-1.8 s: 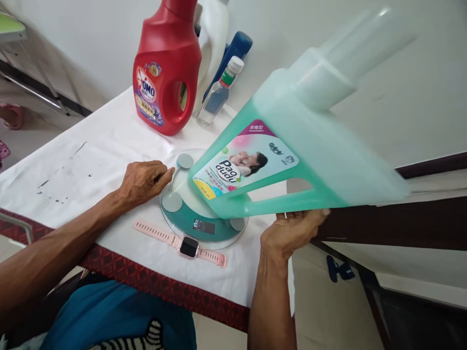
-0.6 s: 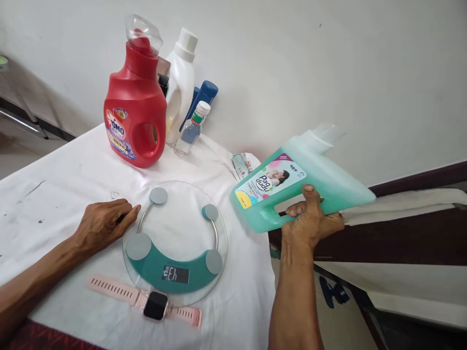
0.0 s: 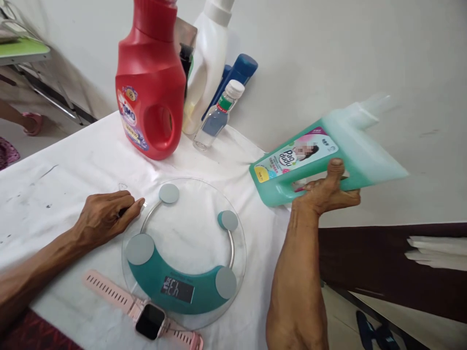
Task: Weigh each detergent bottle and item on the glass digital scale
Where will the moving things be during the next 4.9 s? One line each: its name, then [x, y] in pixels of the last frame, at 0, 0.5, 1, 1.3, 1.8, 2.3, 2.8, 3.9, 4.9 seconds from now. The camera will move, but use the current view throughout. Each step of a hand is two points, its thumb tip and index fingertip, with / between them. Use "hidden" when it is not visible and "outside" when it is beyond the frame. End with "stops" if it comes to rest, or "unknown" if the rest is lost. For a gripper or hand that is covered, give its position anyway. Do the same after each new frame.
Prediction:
green Paodudu detergent bottle: [321, 160] [274, 174] stops
red OMO detergent bottle: [150, 86] [150, 86] [142, 107] [137, 109] [173, 100] [256, 254] [257, 241] [275, 226] [275, 226]
left hand: [143, 203]/[123, 220] [143, 208]/[130, 225] [142, 205]/[137, 218] [144, 203]/[141, 216] [144, 204]/[139, 217] [141, 203]/[129, 219] [139, 204]/[121, 217] [143, 207]/[121, 222] [143, 206]/[120, 218]
right hand: [335, 160]/[329, 182] [320, 161]/[395, 155] [122, 90]/[154, 120] [101, 89]/[144, 128] [114, 82]/[177, 167] outside/[273, 343] outside/[285, 312] [268, 259]/[268, 282] [263, 257]/[265, 281]

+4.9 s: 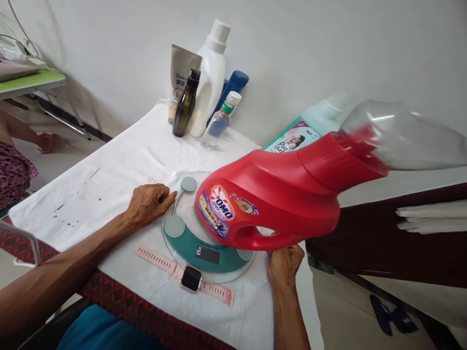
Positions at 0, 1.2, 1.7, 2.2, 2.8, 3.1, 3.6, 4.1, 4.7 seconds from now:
red OMO detergent bottle: [277, 197] [262, 202] [309, 157] [266, 126] stops
small clear mouthwash bottle: [220, 121] [220, 121] [220, 121] [220, 121] [220, 121] [215, 124] [237, 161] [231, 197] [239, 195]
right hand: [273, 227]/[277, 248] [279, 228]/[267, 232] [332, 160]/[315, 196] [274, 114]/[269, 131] [241, 107]/[272, 105] [215, 98]/[226, 109] [241, 138]/[239, 144] [230, 184]/[232, 176] [285, 223]/[263, 212]

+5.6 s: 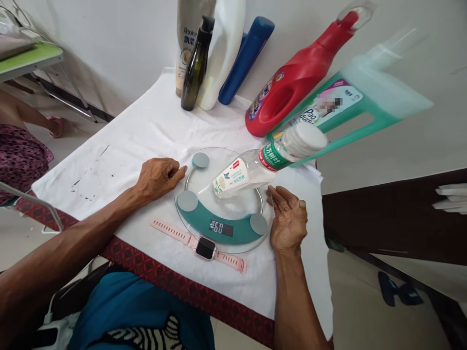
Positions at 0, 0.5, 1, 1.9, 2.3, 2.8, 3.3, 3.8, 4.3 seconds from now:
small clear mouthwash bottle: [261, 165] [261, 165] [276, 161] [291, 126] [295, 122] stops
dark olive pump bottle: [196, 68] [196, 68] [196, 68] [196, 68] [196, 68] [193, 82] [223, 87] [251, 174] [261, 171]
left hand: [181, 168]/[165, 177] [184, 171]/[167, 181] [185, 170]/[168, 181] [184, 169]/[171, 184] [188, 173]/[179, 186] [190, 178]/[186, 185] [186, 173]/[181, 185] [180, 169]/[165, 179] [180, 171]/[165, 181]
right hand: [303, 200]/[278, 189] [268, 198]/[285, 170] [253, 162]/[272, 151] [268, 122]/[307, 124] [200, 84]/[225, 69] [184, 63]/[199, 57] [209, 59]/[232, 47] [238, 157]/[258, 146] [319, 191]/[296, 182]

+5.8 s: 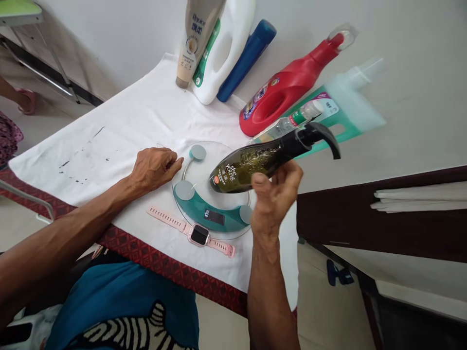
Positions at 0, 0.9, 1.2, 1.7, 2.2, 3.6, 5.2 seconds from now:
dark olive pump bottle: [257, 163] [310, 150] [296, 145] [302, 139] stops
white detergent bottle with green label: [225, 47] [225, 47] [225, 47] [225, 47] hidden [311, 147] hidden
left hand: [178, 160]/[163, 170] [183, 156]/[167, 167] [183, 157]/[169, 170] [186, 158]/[176, 173] [187, 160]/[179, 173] [182, 159]/[171, 172] [183, 159]/[169, 171]
right hand: [255, 172]/[271, 155] [298, 140]/[315, 146] [285, 135]/[304, 144] [238, 62]/[260, 59] unknown

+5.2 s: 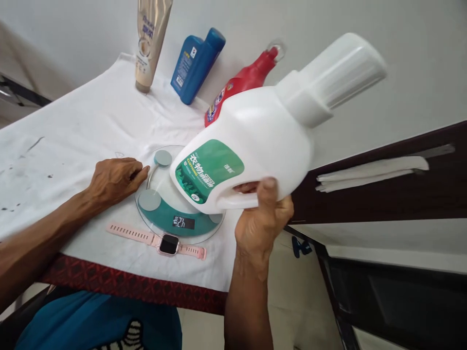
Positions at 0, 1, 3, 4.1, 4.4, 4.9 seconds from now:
white detergent bottle with green label: hidden [313, 196] [287, 179] stops
blue plastic bottle: [196, 66] [196, 66] [190, 83] [231, 161] [236, 158] [236, 158]
left hand: [146, 169]/[131, 182] [146, 169]/[130, 181] [150, 172]/[145, 184] [145, 170]/[130, 180] stops

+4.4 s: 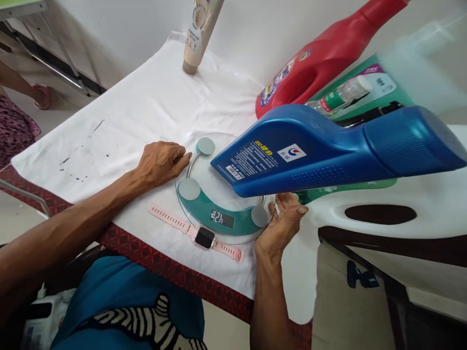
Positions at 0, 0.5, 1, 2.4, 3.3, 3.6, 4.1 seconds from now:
blue plastic bottle: [314, 151] [314, 151] [314, 151] [420, 114] [299, 111] [310, 103] [310, 103]
beige conditioner tube: [199, 29] [199, 29] [199, 29] [199, 29] [199, 29] [199, 29] [198, 5]
left hand: [186, 155]/[172, 168] [189, 155]/[171, 164] [186, 150]/[171, 160] [181, 148]/[167, 160] [183, 147]/[169, 161] [185, 148]/[175, 165] [189, 154]/[186, 166]
right hand: [302, 206]/[282, 192] [309, 209]/[285, 192] [303, 212]/[282, 193] [414, 109]/outside [311, 96]/[386, 97] [218, 31]/outside outside

